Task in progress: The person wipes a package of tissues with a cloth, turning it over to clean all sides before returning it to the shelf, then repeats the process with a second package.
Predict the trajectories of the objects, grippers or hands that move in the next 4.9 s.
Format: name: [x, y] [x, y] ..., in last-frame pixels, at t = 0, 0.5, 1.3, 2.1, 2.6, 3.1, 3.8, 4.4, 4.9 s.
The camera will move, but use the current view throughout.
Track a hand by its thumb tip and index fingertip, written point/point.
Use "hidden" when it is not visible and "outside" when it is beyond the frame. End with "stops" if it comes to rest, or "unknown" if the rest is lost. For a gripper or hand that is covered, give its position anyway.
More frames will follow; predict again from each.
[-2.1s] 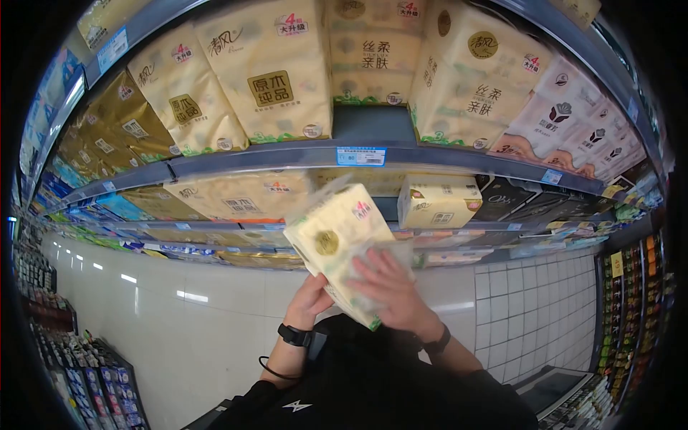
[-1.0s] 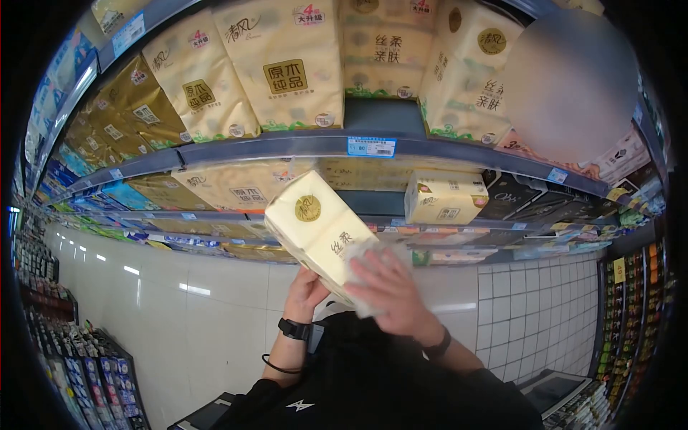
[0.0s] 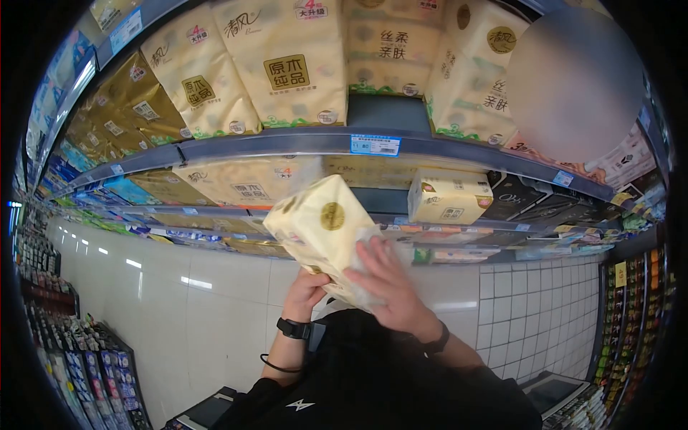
cream tissue package: [328, 236] [334, 236] [337, 248] [330, 251] [318, 237] [319, 233] [336, 239] [336, 249] [312, 241]
light gray cloth: [374, 269] [369, 274] [376, 235] [399, 245] [347, 291] [354, 279] [355, 270] [365, 251] [369, 252]
left hand: [324, 278]/[330, 243] [336, 280]/[334, 242] [335, 285]/[336, 244] [307, 275]/[323, 261] [284, 268]/[309, 239] [292, 272]/[313, 240] [317, 280]/[329, 251] [322, 285]/[329, 250] [279, 265]/[310, 231]
right hand: [379, 291]/[350, 265] [366, 300]/[334, 282] [383, 269]/[360, 234] [398, 256]/[388, 234] [359, 317]/[324, 315] [358, 300]/[329, 293] [353, 292]/[324, 278] [351, 284]/[324, 271] [371, 278]/[343, 257]

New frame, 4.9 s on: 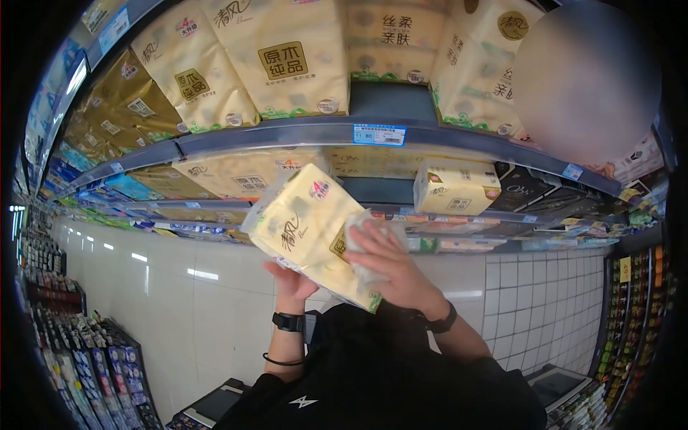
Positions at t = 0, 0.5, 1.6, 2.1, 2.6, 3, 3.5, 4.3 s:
cream tissue package: [315, 235] [330, 254] [319, 236] [356, 246] [354, 249] [355, 246] [360, 226] [360, 248]
light gray cloth: [374, 247] [384, 254] [360, 242] [393, 214] [384, 230] [383, 225] [384, 254] [402, 228]
left hand: [281, 262]/[313, 225] [302, 245]/[325, 231] [327, 275]/[322, 237] [354, 265]/[325, 228] [356, 261]/[328, 230] [350, 261]/[324, 229] [366, 271]/[338, 231] [358, 271]/[327, 236]
right hand: [376, 273]/[346, 253] [377, 267]/[359, 236] [377, 275]/[352, 244] [397, 256]/[385, 219] [384, 264]/[358, 236] [401, 255]/[380, 231] [381, 280]/[376, 250] [411, 239]/[402, 210]

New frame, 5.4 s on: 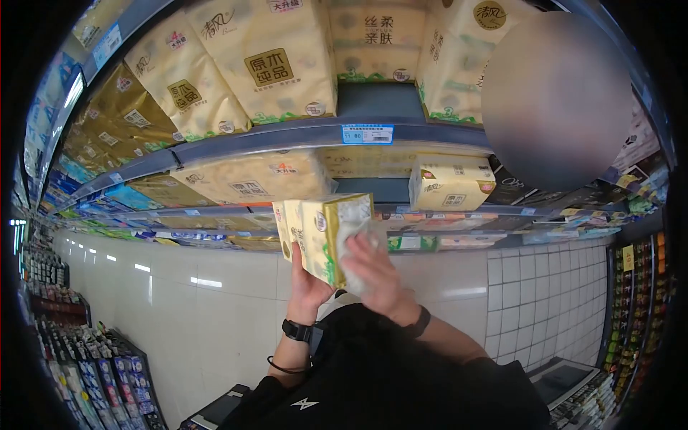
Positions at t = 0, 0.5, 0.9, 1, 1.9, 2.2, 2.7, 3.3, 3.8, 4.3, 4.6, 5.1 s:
cream tissue package: [323, 238] [293, 226] [288, 216] [321, 238] [406, 145] [391, 41] [395, 30] [370, 46] stops
cream tissue package: [269, 58] [269, 58] [269, 58] [269, 58] [269, 58] [269, 58] [269, 58] [263, 51] [268, 47] [286, 50] [273, 76] [259, 212]
light gray cloth: [357, 239] [368, 244] [397, 244] [421, 263] [420, 183] [417, 154] [422, 139] [323, 150] [284, 148] [279, 157] [276, 211] [336, 283]
left hand: [290, 243]/[325, 230] [282, 247]/[305, 225] [301, 257]/[284, 226] [260, 217]/[290, 185] [355, 132]/[327, 82] [344, 92]/[300, 76] [344, 67]/[356, 44] [219, 40]/outside [199, 88]/[178, 54] [222, 127]/[205, 85] [180, 151]/[176, 105] [219, 253]/[249, 219]
right hand: [367, 272]/[355, 249] [379, 264]/[362, 238] [412, 252]/[400, 237] [418, 260]/[407, 243] [434, 174]/[429, 145] [439, 141]/[429, 120] [435, 139]/[428, 115] [334, 137]/[320, 120] [297, 139]/[287, 118] [291, 154]/[283, 135] [294, 202]/[276, 180] [357, 297]/[352, 258]

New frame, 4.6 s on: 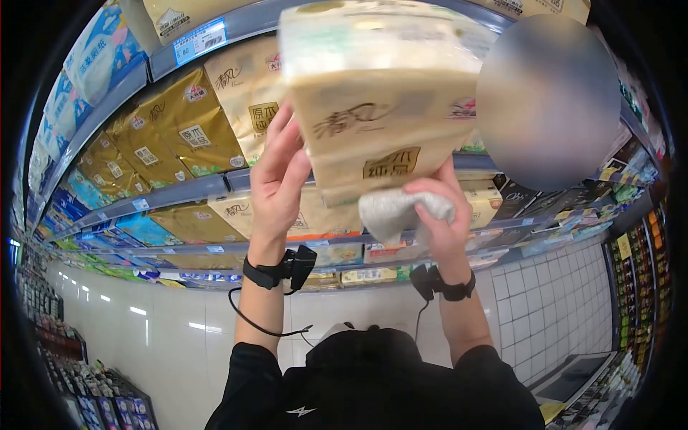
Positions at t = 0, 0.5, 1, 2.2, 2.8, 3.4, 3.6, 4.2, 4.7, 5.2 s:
cream tissue package: [382, 113] [332, 234] [342, 236] [351, 249] [350, 241] [351, 255] [360, 251] [364, 253] [352, 243] [349, 271]
light gray cloth: [400, 213] [447, 261] [384, 300] [401, 268] [361, 295] [396, 253] [392, 272] [372, 283] [381, 282] [422, 257]
left hand: [306, 161]/[302, 119] [308, 268]/[328, 237] [304, 270]/[337, 245] [322, 276]/[349, 253] [326, 271]/[342, 260] [343, 276]/[351, 259] [351, 285]/[355, 261] [349, 281]/[350, 260] [335, 273]/[346, 257] [319, 272]/[339, 255]
right hand: [413, 206]/[403, 189] [464, 267]/[457, 240] [391, 327]/[365, 320] [395, 294]/[379, 270] [369, 325]/[341, 319] [396, 285]/[380, 265] [390, 294]/[371, 275] [386, 301]/[356, 293] [392, 308]/[362, 301] [425, 272]/[421, 252]

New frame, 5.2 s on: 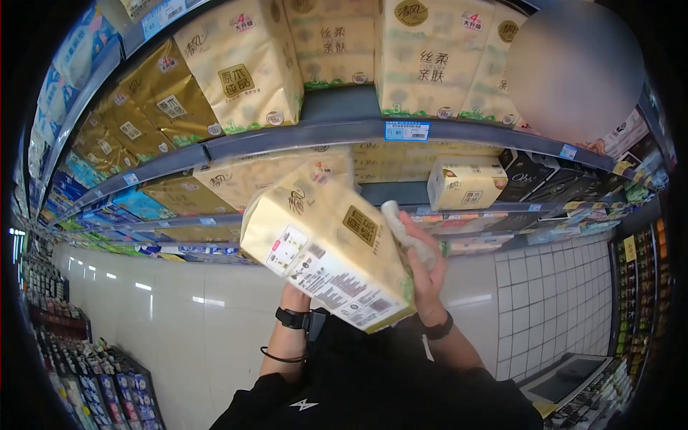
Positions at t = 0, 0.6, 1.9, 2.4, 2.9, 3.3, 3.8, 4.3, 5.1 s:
cream tissue package: [328, 245] [335, 239] [337, 243] [337, 236] [334, 219] [319, 225] [325, 229] [337, 233] [346, 239]
light gray cloth: [405, 234] [396, 250] [374, 253] [357, 254] [411, 228] [392, 231] [382, 227] [390, 221] [369, 239]
left hand: [297, 245]/[321, 228] [301, 262]/[331, 235] [331, 272]/[330, 234] [321, 259]/[330, 229] [305, 245]/[314, 226] [292, 245]/[317, 224] [289, 253]/[320, 227] [311, 254]/[332, 231] [328, 266]/[338, 240]
right hand: [408, 252]/[404, 228] [401, 279]/[393, 248] [376, 283]/[358, 251] [369, 288]/[343, 260] [409, 248]/[398, 225] [389, 259]/[381, 229] [379, 270]/[362, 239] [377, 260]/[367, 227] [361, 272]/[336, 250]

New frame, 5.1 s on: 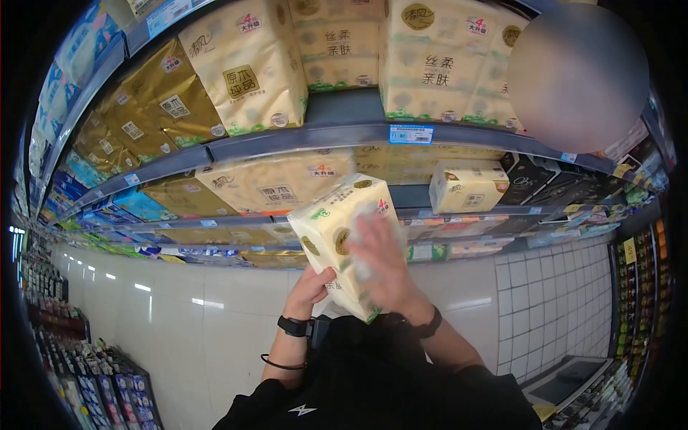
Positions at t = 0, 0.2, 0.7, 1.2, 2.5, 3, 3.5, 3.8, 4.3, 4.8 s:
cream tissue package: [349, 242] [354, 247] [356, 252] [355, 255] [323, 233] [329, 242] [333, 240] [339, 244] [332, 233] [327, 208]
light gray cloth: [373, 242] [389, 220] [373, 220] [342, 240] [403, 253] [404, 242] [403, 238] [368, 276] [382, 246] [402, 253]
left hand: [332, 269]/[341, 243] [340, 275]/[347, 246] [342, 283]/[348, 254] [343, 286]/[347, 256] [315, 264]/[325, 232] [330, 269]/[325, 234] [333, 271]/[331, 238] [341, 270]/[337, 242] [336, 264]/[337, 238] [342, 254]/[331, 228]
right hand: [366, 275]/[340, 253] [383, 252]/[374, 221] [377, 244]/[365, 214] [352, 257]/[334, 232] [406, 279]/[400, 249] [398, 273]/[390, 240] [395, 273]/[385, 237] [373, 299]/[339, 276] [387, 276]/[366, 247] [402, 257]/[391, 220]

